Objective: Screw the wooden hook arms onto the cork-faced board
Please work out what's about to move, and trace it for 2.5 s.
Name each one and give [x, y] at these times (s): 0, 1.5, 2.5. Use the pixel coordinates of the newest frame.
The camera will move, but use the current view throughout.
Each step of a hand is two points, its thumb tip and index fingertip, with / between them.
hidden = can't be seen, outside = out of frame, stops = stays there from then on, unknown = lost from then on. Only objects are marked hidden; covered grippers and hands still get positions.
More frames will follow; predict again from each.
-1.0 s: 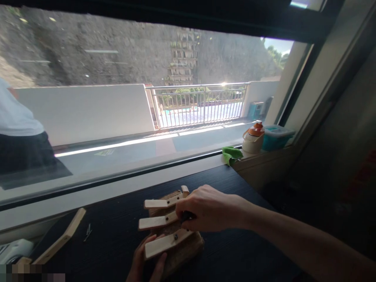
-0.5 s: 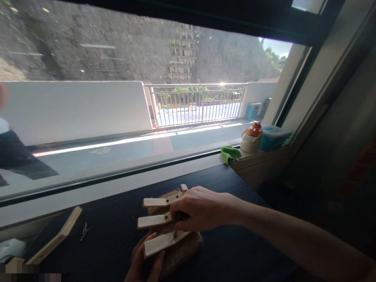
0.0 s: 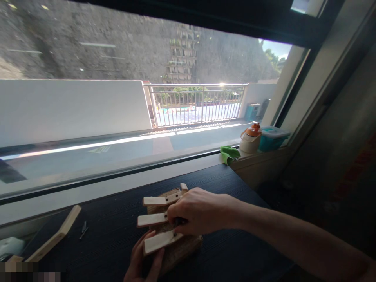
small dark screwdriver: [178, 222] [175, 222] [171, 217]
right hand: [175, 230]/[175, 226] [175, 229]/[173, 227] [169, 217]/[164, 217]

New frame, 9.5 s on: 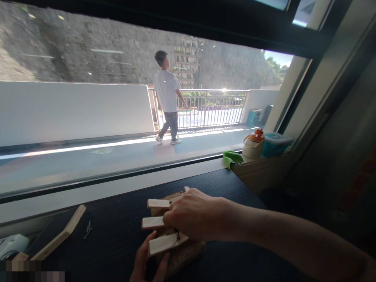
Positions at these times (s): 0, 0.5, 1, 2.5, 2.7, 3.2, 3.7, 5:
right hand: [180, 226]/[179, 229] [175, 229]/[176, 229] [173, 224]/[177, 222] [175, 226]/[175, 221] [180, 227]/[179, 230] [178, 224]/[179, 224] [179, 224]/[180, 226] [179, 224]/[179, 227]

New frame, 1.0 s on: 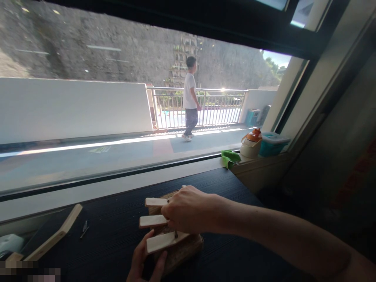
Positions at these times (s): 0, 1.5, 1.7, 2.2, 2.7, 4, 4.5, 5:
right hand: [170, 223]/[175, 220] [172, 224]/[173, 219] [178, 226]/[176, 229] [176, 223]/[176, 223] [176, 223]/[177, 224] [177, 222]/[177, 226] [177, 223]/[175, 226] [170, 223]/[173, 217]

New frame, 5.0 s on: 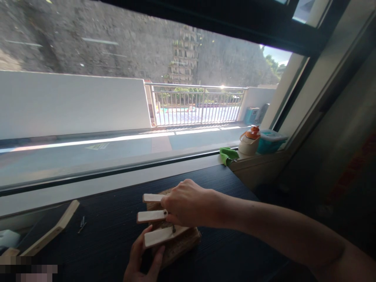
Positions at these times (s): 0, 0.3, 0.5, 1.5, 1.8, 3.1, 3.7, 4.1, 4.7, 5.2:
small dark screwdriver: [173, 225] [172, 225] [173, 225] [173, 225] [173, 227] [173, 224] [172, 217] [171, 225] [168, 222] hidden
left hand: [159, 246]/[150, 229] [159, 245]/[150, 228] [159, 246]/[149, 229] [159, 246]/[151, 229] [159, 246]/[151, 229] [158, 246]/[149, 228] [159, 246]/[150, 230] [159, 246]/[151, 229] [158, 247]/[146, 227] [169, 237]/[176, 234]
right hand: [167, 218]/[171, 213] [174, 217]/[176, 221] [173, 216]/[175, 221] [174, 212]/[180, 219] [173, 217]/[177, 224] [167, 215]/[168, 211] [168, 217]/[168, 213] [173, 220]/[172, 222] [170, 220]/[169, 216] [171, 219]/[171, 221]

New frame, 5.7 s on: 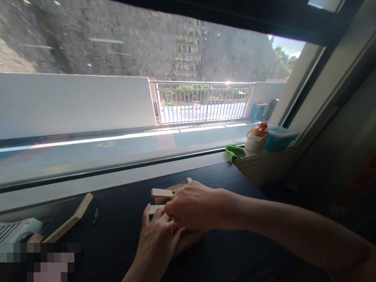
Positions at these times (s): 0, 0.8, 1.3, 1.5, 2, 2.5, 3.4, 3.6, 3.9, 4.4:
small dark screwdriver: hidden hidden hidden hidden hidden [179, 210] [182, 206] [182, 204] stops
left hand: [179, 227]/[187, 220] [180, 226]/[185, 229] [179, 225]/[186, 226] [180, 225]/[185, 227] [179, 225]/[186, 225] [180, 226]/[183, 229] stops
right hand: [177, 215]/[181, 219] [179, 213]/[181, 216] [181, 213]/[183, 218] [178, 213]/[180, 215] [179, 216]/[179, 220] [177, 210]/[178, 207] [180, 208]/[180, 211] [179, 207]/[179, 210] [175, 201]/[176, 200] [175, 206]/[169, 204]

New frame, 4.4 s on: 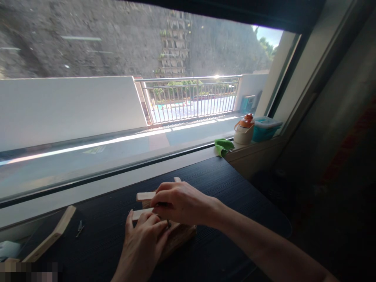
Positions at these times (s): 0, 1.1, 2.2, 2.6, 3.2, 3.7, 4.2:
small dark screwdriver: [163, 205] [163, 204] [162, 209] [164, 206] [167, 212] [165, 218] hidden
right hand: [156, 210]/[151, 208] [157, 209]/[152, 203] [157, 211]/[151, 209] [156, 204]/[161, 203] [156, 206]/[163, 207] [160, 212]/[164, 212] [158, 217]/[160, 216]

